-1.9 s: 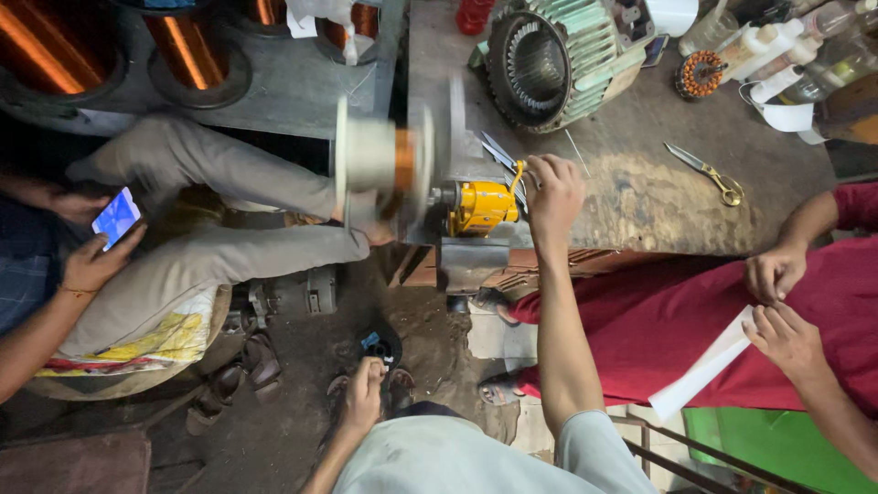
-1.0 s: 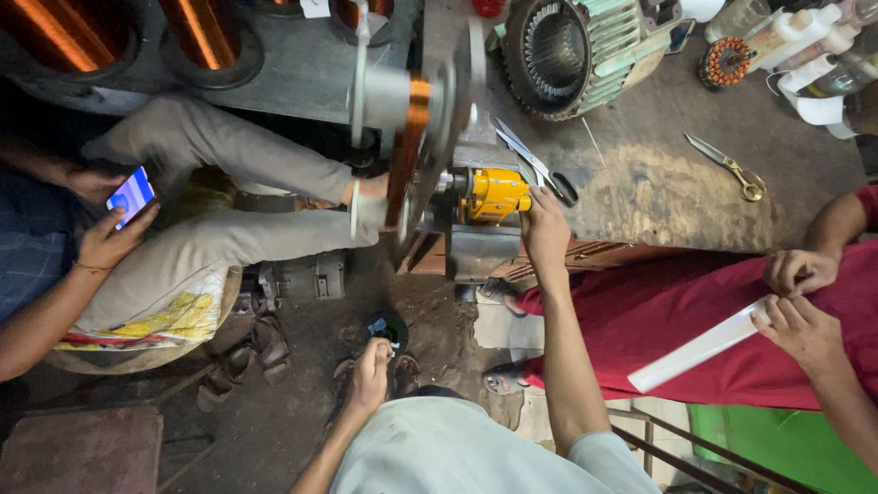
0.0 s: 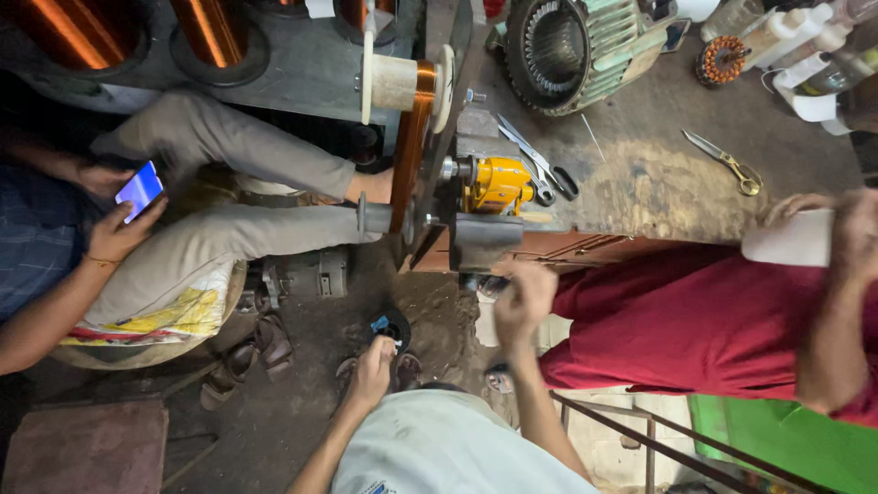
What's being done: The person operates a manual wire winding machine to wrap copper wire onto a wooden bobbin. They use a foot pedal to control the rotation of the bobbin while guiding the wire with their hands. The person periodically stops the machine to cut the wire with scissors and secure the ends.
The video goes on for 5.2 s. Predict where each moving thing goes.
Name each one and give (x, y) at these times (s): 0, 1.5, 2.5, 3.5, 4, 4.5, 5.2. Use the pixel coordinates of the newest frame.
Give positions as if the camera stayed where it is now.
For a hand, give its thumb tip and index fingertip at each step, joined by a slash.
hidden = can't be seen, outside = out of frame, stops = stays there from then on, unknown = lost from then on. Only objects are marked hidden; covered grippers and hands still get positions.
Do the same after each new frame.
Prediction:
winding arm with two bobbins and copper coil: (428, 151) (427, 180) (395, 187) hidden hidden hidden (435, 165)
white tying string: hidden hidden hidden hidden (391, 119) (433, 106) (551, 72)
left hand: (389, 342)/(392, 345) (401, 230)/(409, 229) (366, 247)/(371, 251) (452, 307)/(453, 305) unknown
right hand: (513, 278)/(503, 258) (399, 352)/(399, 344) (576, 233)/(568, 225) (428, 129)/(427, 123) (383, 112)/(387, 106) (435, 94)/(434, 93) (569, 90)/(575, 83)

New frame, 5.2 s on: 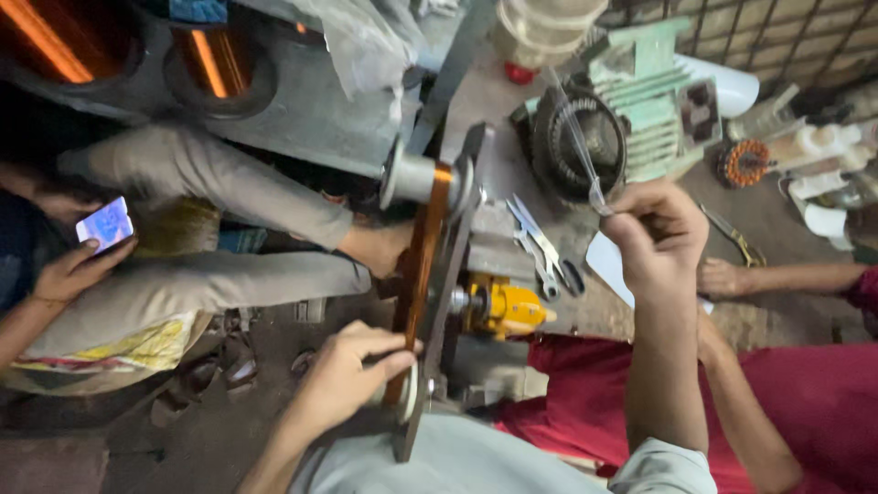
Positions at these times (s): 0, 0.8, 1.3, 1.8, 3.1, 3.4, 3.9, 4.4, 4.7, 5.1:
winding arm with two bobbins and copper coil: (436, 281) (436, 305) (435, 311) (441, 293) stops
white tying string: (593, 185) (532, 246) (515, 241) (521, 250) (503, 237) stops
left hand: (409, 361)/(412, 344) (416, 336)/(407, 298) (407, 330)/(412, 303) (383, 336)/(375, 333) (403, 325)/(401, 307) (407, 347)/(413, 325) (418, 355)/(417, 339) (418, 335)/(416, 316) (424, 327)/(420, 314) (420, 325)/(414, 311)
right hand: (611, 212)/(619, 208) (463, 335)/(462, 320) (445, 342)/(447, 328) (451, 346)/(457, 331) (430, 331)/(429, 313) (439, 338)/(417, 303) (434, 335)/(426, 322) (438, 338)/(436, 325) (438, 331)/(440, 318) (439, 329)/(439, 310)

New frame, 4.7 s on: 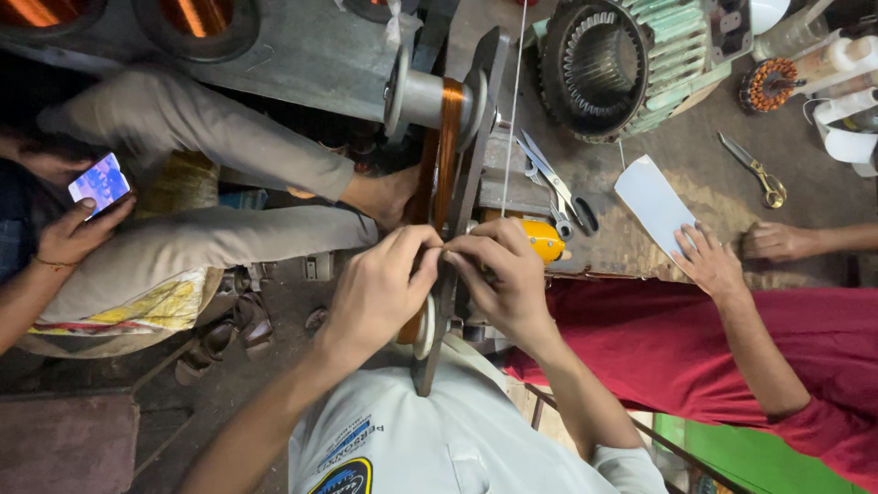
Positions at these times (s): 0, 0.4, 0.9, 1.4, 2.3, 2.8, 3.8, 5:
black-handled scissors: (561, 187) (561, 187) (561, 187) (561, 187) (563, 184) (583, 186) (424, 347) (733, 322)
white tying string: (509, 158) (514, 158) (507, 156) (518, 161) (458, 202) (434, 220) (436, 238) (616, 172)
left hand: (436, 252)/(432, 239) (432, 250)/(426, 236) (433, 270)/(431, 249) (403, 248)/(395, 241) (398, 262)/(403, 249) (390, 259)/(379, 254) (387, 281)/(366, 276) (629, 268)/(636, 261)
right hand: (451, 258)/(453, 243) (452, 255)/(451, 233) (452, 261)/(453, 252) (457, 260)/(453, 243) (568, 222)/(579, 211) (593, 213)/(602, 201) (437, 445)/(400, 404) (623, 349)/(637, 312)

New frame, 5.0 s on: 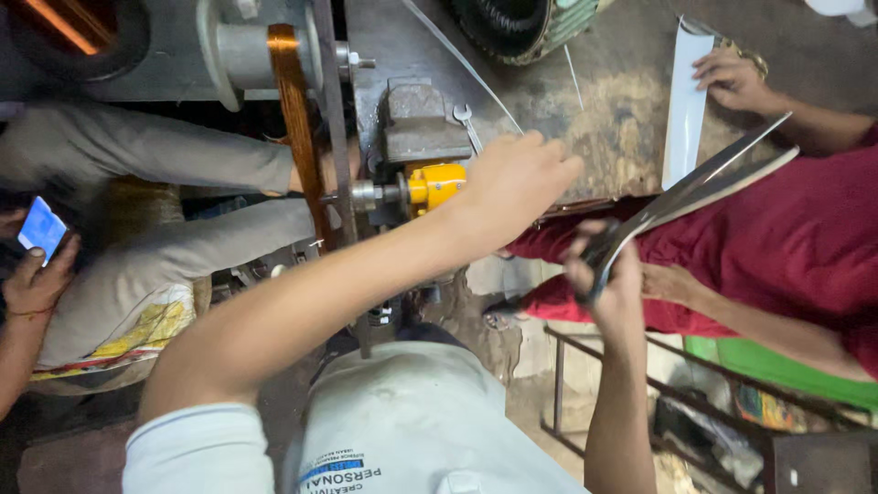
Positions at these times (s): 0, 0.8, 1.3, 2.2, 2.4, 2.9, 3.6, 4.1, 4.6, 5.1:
winding arm with two bobbins and copper coil: (329, 178) (329, 178) (329, 178) (332, 172) (321, 193) (247, 301) (233, 295) (227, 284) (325, 138) (300, 132)
black-handled scissors: (656, 213) (492, 104) (506, 111) stops
white tying string: (483, 85) (444, 80) (363, 48) stops
left hand: (554, 186)/(561, 177) (512, 175)/(506, 164) (282, 316)/(278, 306) (345, 335)/(326, 296) (347, 332)/(332, 291) (383, 330)/(306, 295) (380, 306)/(314, 296) (378, 312)/(328, 300) (354, 232)/(271, 189) (367, 126)/(223, 75)
right hand: (567, 271)/(584, 231) (507, 139)/(513, 117) (544, 228)/(539, 220) (385, 309)/(388, 268) (391, 311)/(386, 287) (289, 310)/(278, 289) (284, 307)/(294, 285) (307, 350)/(316, 327) outside outside/(255, 31)

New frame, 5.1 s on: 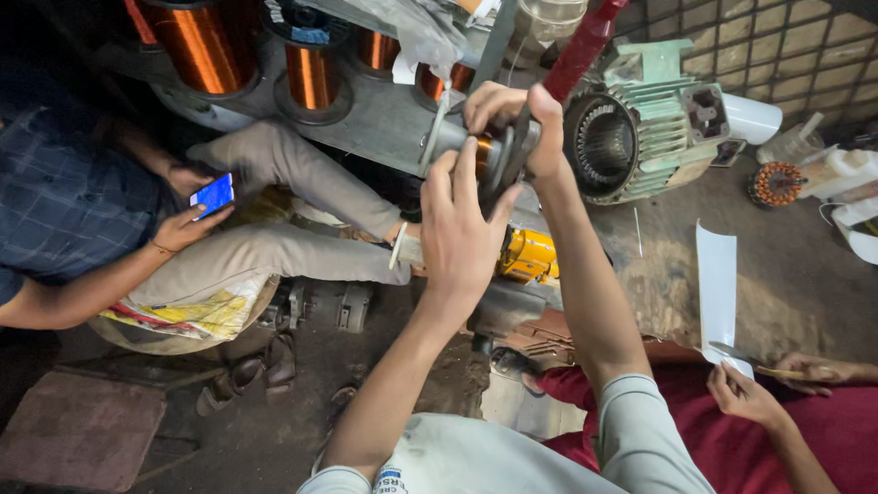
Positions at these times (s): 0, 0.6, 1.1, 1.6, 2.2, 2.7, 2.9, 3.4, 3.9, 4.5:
winding arm with two bobbins and copper coil: (480, 185) (476, 192) (461, 196) (461, 234) (462, 262) (469, 221) (463, 220) (478, 248) (465, 216) (460, 256)
yellow winder crank handle: (557, 281) (557, 281) (557, 281) (557, 281) (557, 281) (554, 284) (550, 284) (550, 299) (560, 306) (589, 278)
left hand: (520, 194)/(468, 143) (505, 201)/(470, 158) (401, 263)/(391, 238) (396, 361)/(404, 354) (406, 361)/(410, 366) (400, 351)/(406, 357) (388, 372)/(394, 376) (387, 384)/(393, 387) stops
right hand: (546, 91)/(478, 134) (516, 119)/(479, 147) (545, 239)/(535, 240) (422, 366)/(441, 336) (492, 371)/(486, 344) (549, 311)/(553, 309) (547, 311)/(553, 308) (548, 316)/(555, 317) (567, 331)/(572, 327) (622, 246)/(623, 272)

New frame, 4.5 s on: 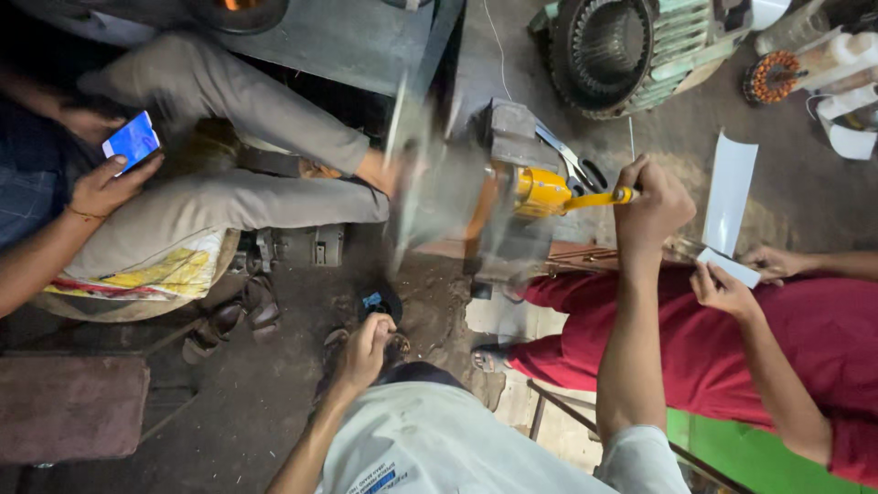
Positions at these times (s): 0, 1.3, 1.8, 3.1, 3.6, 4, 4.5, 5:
winding arm with two bobbins and copper coil: (450, 185) (453, 135) (445, 118) (449, 126) (446, 129) (454, 124) (440, 126) (447, 144)
yellow winder crank handle: (601, 199) (591, 194) (559, 174) (567, 218) (569, 145) (568, 219) (566, 141) (581, 219)
left hand: (385, 324)/(389, 325) (378, 341)/(384, 345) (376, 346)/(383, 350) (375, 353)/(382, 357) stops
right hand: (640, 157)/(638, 187) (627, 159)/(628, 184) (550, 171)/(558, 169) (582, 216)/(588, 234) (578, 134)/(575, 131) (582, 219)/(585, 240) (572, 129)/(571, 127) (613, 204)/(611, 231)

